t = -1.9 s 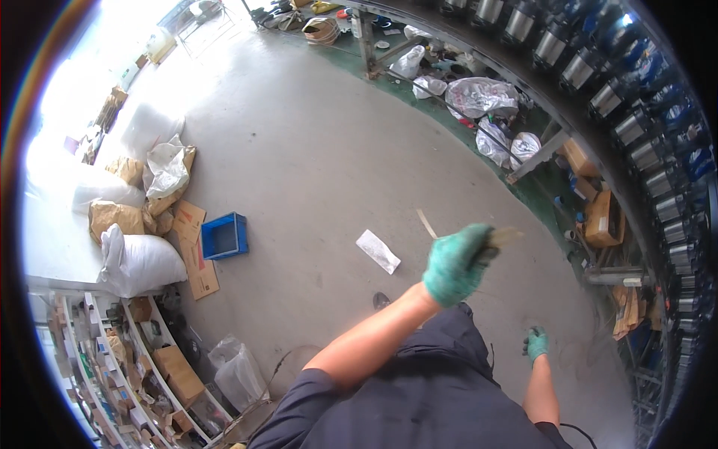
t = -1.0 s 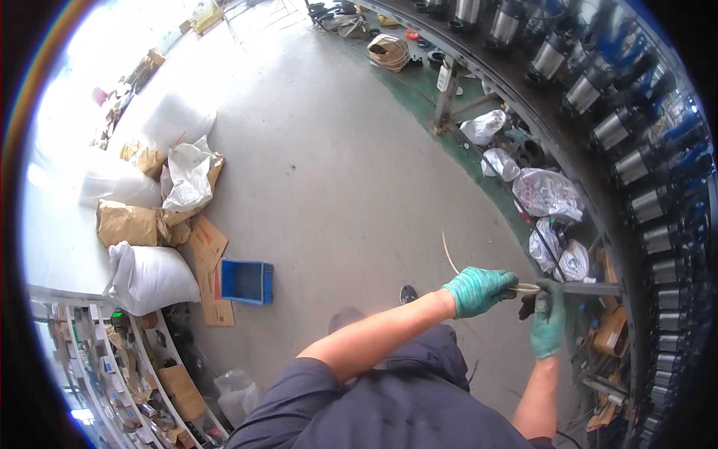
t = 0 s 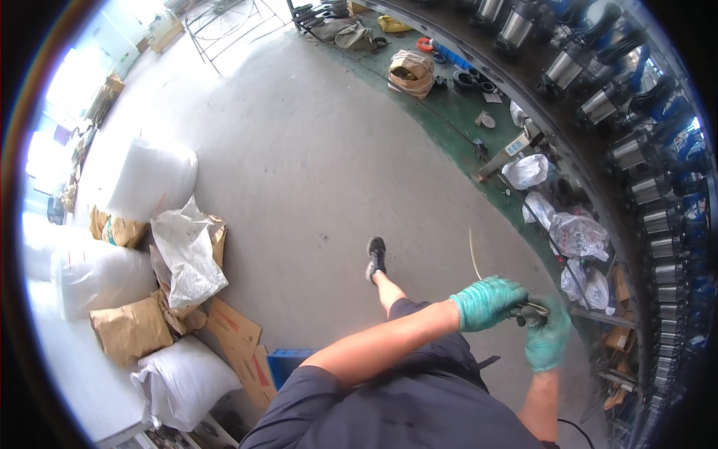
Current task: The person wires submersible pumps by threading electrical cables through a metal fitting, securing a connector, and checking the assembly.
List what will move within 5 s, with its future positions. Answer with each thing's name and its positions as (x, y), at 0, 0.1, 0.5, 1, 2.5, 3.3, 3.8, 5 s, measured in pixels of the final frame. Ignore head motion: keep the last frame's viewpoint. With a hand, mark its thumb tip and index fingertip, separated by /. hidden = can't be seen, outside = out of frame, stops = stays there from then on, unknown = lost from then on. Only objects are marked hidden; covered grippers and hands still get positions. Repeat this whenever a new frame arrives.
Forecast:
translucent yellowish hose: (531, 308) (507, 273) (408, 86) (326, 23) (345, 26) outside outside (531, 115)
thin silver wire: hidden hidden hidden hidden (355, 32) outside outside (488, 115)
strapped brown cardboard bundle: (411, 73) (411, 73) (411, 73) (411, 73) (389, 52) (404, 62) (404, 62) hidden
left hand: (511, 314)/(522, 301) (491, 281)/(500, 268) (400, 89)/(402, 88) (327, 22)/(333, 26) (338, 26)/(342, 31) outside outside/(387, 6) (537, 96)/(520, 107)
right hand: (522, 310)/(532, 300) (497, 273)/(508, 264) (393, 79)/(402, 69) (377, 41)/(380, 41) (355, 30)/(356, 33) (342, 2)/(350, 1) outside (494, 175)/(496, 189)

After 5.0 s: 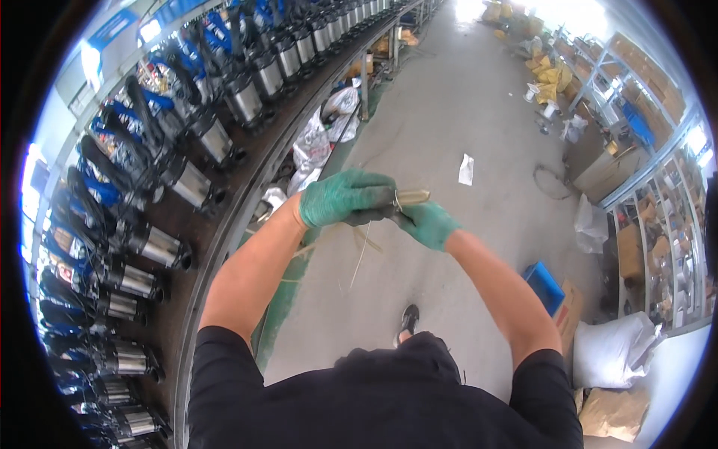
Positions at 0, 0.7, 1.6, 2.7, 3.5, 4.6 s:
translucent yellowish hose: (412, 196) (461, 84) (448, 17) (437, 9) outside outside
thin silver wire: (365, 245) (460, 88) (461, 27) (434, 4) hidden hidden
black air tool with metal fitting: hidden hidden hidden hidden (393, 7) outside
left hand: (392, 194)/(387, 210) (444, 83)/(449, 83) (462, 36)/(464, 37) (434, 5)/(433, 6) (396, 8)/(393, 8) outside
right hand: (399, 223)/(400, 219) (483, 87)/(476, 84) (473, 39)/(470, 33) (435, 10)/(433, 8) outside outside

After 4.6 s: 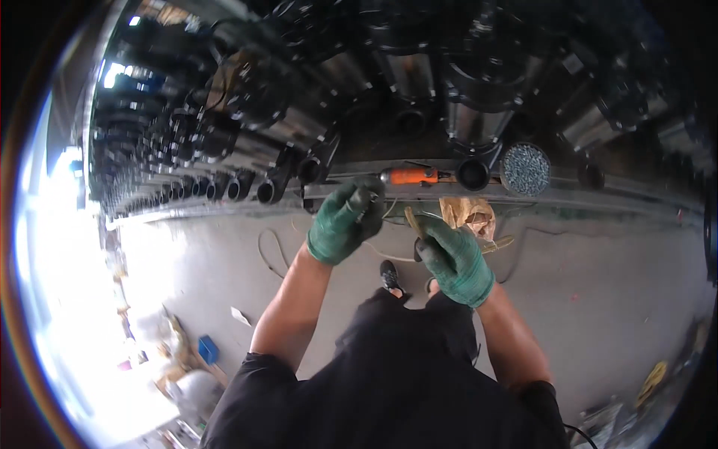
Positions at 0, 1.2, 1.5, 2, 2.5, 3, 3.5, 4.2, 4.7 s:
translucent yellowish hose: (414, 222) (314, 262) (303, 256) (289, 257) (301, 289) (287, 284) (312, 296) (287, 285) (305, 289)
thin silver wire: hidden hidden hidden hidden hidden (277, 279) (294, 280) (279, 280) (297, 287)
black air tool with metal fitting: (368, 202) (265, 272) (264, 279) (251, 292) (251, 291) (256, 311) (255, 303) (259, 310) (269, 313)
left hand: (367, 192)/(379, 190) (262, 273)/(279, 259) (248, 262)/(269, 255) (238, 286)/(259, 272) (252, 303)/(270, 281) (255, 326)/(277, 305) (238, 281)/(261, 268) (239, 298)/(271, 291) (246, 285)/(275, 293)
right hand: (425, 249)/(418, 220) (278, 286)/(281, 273) (269, 283)/(279, 278) (264, 294)/(274, 290) (275, 310)/(283, 293) (278, 319)/(275, 303) (289, 309)/(287, 284) (283, 324)/(278, 310) (296, 327)/(291, 317)

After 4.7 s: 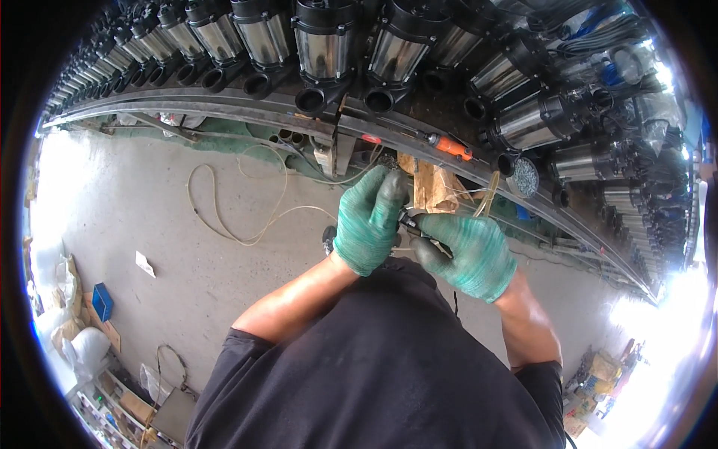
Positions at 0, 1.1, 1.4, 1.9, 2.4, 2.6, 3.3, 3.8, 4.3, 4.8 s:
translucent yellowish hose: (489, 194) (476, 198) (466, 190) (449, 189) (467, 190) (467, 187) (462, 194) (470, 201) (421, 215) (446, 199)
thin silver wire: (466, 192) (452, 198) (443, 193) (432, 196) (444, 198) (441, 193) (439, 199) (443, 209) (434, 207) (424, 206)
black air tool with metal fitting: (397, 221) (382, 230) (381, 225) (383, 232) (380, 225) (374, 224) (387, 241) (390, 244) (385, 244) (380, 236)
left hand: (396, 173)/(399, 198) (406, 233)/(407, 223) (404, 224)/(399, 226) (408, 230)/(403, 241) (388, 208)/(400, 213) (385, 221)/(398, 216) (387, 205)/(404, 235) (390, 213)/(404, 241) (390, 228)/(400, 231) (371, 212)/(383, 227)
right hand: (422, 244)/(423, 229) (422, 248)/(420, 224) (414, 240)/(411, 212) (416, 247)/(421, 234) (431, 237)/(428, 215) (429, 246)/(425, 223) (426, 251)/(425, 235) (424, 257)/(429, 245) (407, 261)/(416, 251) (415, 259)/(417, 237)

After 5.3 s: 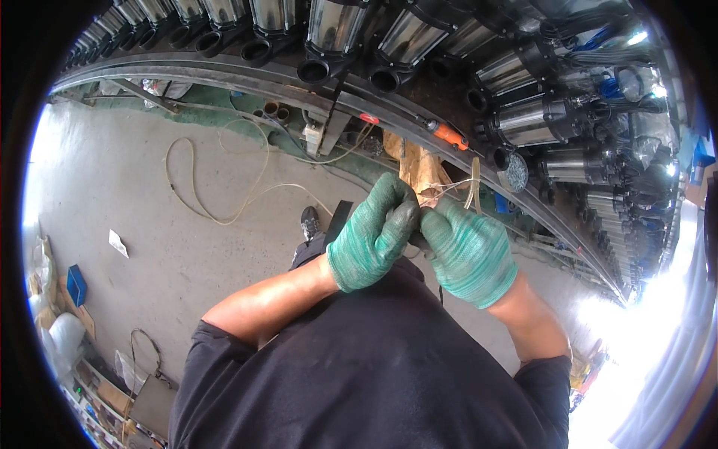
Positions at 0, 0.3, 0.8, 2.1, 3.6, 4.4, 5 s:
translucent yellowish hose: (473, 185) (451, 177) (441, 194) (486, 183) (494, 164) (512, 164) (518, 141)
thin silver wire: (452, 186) (438, 182) (439, 192) hidden (485, 163) (503, 156) (506, 132)
black air tool with metal fitting: (398, 224) (407, 222) (408, 211) (417, 204) (417, 192) (416, 187) (390, 155)
left hand: (413, 209)/(412, 209) (414, 211)/(412, 207) (410, 196)/(405, 193) (434, 201)/(422, 204) (447, 157)/(419, 188) (448, 137)/(425, 176) (420, 114)/(417, 147)
right hand: (427, 237)/(429, 223) (421, 237)/(433, 218) (420, 221)/(426, 204) (429, 222)/(431, 210) (438, 201)/(439, 176) (439, 189)/(447, 167) (423, 172)/(440, 145)

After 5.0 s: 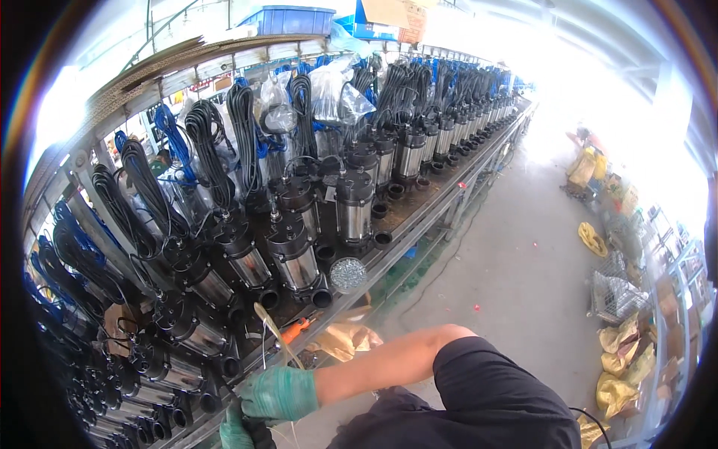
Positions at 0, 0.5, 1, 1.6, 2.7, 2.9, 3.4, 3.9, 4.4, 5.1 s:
translucent yellowish hose: (275, 331) (272, 433) (245, 349) (231, 367) (211, 384) (226, 388) (248, 373) (302, 377) (326, 435) hidden
thin silver wire: (264, 342) (252, 353) (239, 366) (223, 382) (211, 400) (233, 405) hidden hidden hidden hidden
black air tool with metal fitting: (254, 427) (231, 417) (247, 429) (233, 425) (227, 438) (237, 434) (257, 434) (269, 427) (309, 412) (321, 408)
left hand: (234, 401)/(259, 404) (220, 410)/(219, 396) (224, 405)/(252, 413) (220, 418)/(232, 411) (196, 419)/(225, 439) (209, 416)/(232, 443) (224, 415)/(243, 409) (249, 404)/(269, 419) (292, 399)/(309, 402) (325, 412)/(325, 406)
right hand: (266, 420)/(253, 403) (238, 415)/(230, 414) (252, 423)/(243, 415) (245, 425)/(237, 414) (237, 407)/(226, 402) (259, 423)/(253, 419) (246, 411)/(241, 407) (276, 423)/(274, 413) (298, 411)/(302, 409) (336, 418)/(327, 416)

